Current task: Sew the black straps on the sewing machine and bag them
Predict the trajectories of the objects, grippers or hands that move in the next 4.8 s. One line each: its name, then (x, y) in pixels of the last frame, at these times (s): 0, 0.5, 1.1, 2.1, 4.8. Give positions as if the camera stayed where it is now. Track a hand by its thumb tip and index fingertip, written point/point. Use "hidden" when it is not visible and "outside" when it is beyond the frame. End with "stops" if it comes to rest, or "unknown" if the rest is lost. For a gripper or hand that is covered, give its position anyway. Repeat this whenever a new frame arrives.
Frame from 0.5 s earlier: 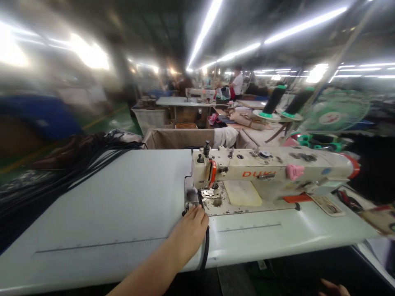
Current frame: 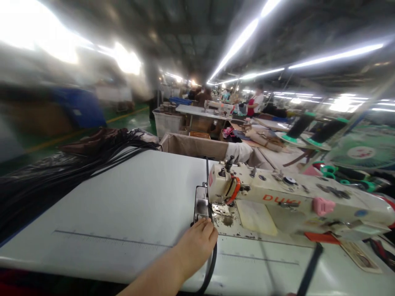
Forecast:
black strap: (214, 251) (213, 244) (211, 208) (208, 186) hidden
black strap: hidden hidden (242, 252) hidden (212, 238)
small thread snips: hidden hidden (255, 275) hidden (220, 260)

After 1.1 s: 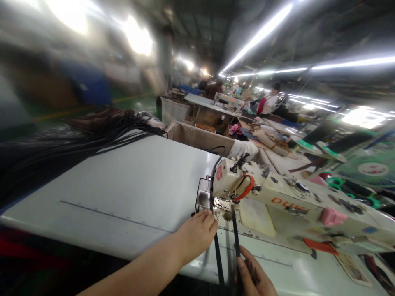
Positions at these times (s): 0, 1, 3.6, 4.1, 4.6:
black strap: (212, 201) (212, 180) hidden (201, 164) (181, 169)
black strap: (238, 247) hidden (210, 230) (215, 222) (215, 210)
small thread snips: (250, 270) hidden (217, 252) (221, 237) (197, 218)

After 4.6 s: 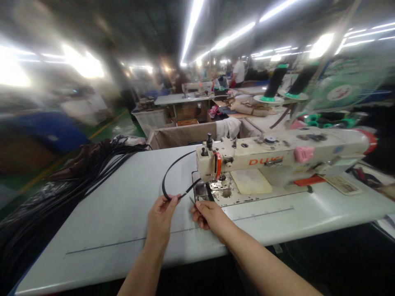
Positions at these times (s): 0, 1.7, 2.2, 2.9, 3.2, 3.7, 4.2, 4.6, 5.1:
black strap: (210, 194) (210, 193) (211, 192) (211, 197) (215, 207) (216, 211) (209, 191) (206, 183) (208, 189)
small thread snips: (196, 208) (214, 219) (215, 218) (213, 222) (217, 227) (231, 214) (233, 216) (231, 216) (229, 218)
right hand: (193, 198)/(192, 212) (219, 216)/(212, 201) (219, 217)/(212, 203) (221, 220)/(214, 204) (222, 225)/(216, 205) (230, 212)/(224, 205) (230, 214)/(225, 207) (231, 215)/(224, 208) (233, 218)/(224, 210)

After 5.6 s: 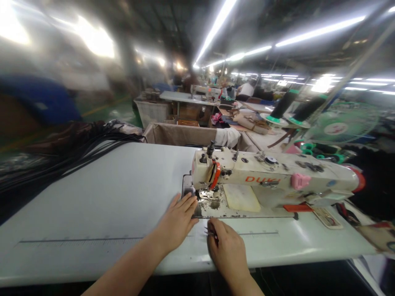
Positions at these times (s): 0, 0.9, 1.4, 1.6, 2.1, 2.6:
black strap: (195, 193) (190, 179) (173, 166) (157, 161) (156, 176) (178, 175)
left hand: (197, 217)/(199, 201) (192, 187)/(198, 187) (191, 188)/(193, 186) (187, 190)/(192, 189) (187, 201)/(190, 199) (197, 214)/(197, 204)

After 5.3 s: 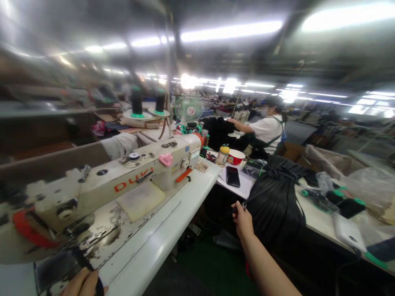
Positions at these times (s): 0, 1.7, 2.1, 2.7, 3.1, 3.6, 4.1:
black strap: hidden (104, 276) (103, 272) (76, 254) (68, 247) (70, 248) (65, 248)
black strap: (247, 201) hidden (142, 241) (135, 248) (124, 257) (120, 257) (120, 258)
small thread snips: (235, 211) hidden (158, 240) (149, 243) (140, 251) stops

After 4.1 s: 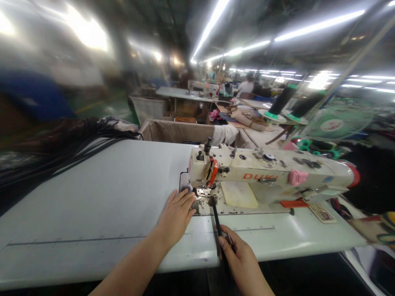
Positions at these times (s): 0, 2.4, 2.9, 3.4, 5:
black strap: (192, 189) (178, 158) (152, 171) (138, 183) hidden
black strap: (218, 229) (200, 218) (196, 206) (196, 206) (194, 196)
small thread snips: (228, 240) (207, 222) (179, 216) (165, 214) (197, 230)
left hand: (193, 208)/(197, 197) (179, 169)/(179, 175) (157, 195)/(156, 195) (141, 214)/(139, 212) unknown
right hand: (219, 234)/(215, 226) (205, 222)/(200, 222) (177, 208)/(172, 220) (164, 206)/(160, 222) (204, 226)/(197, 209)

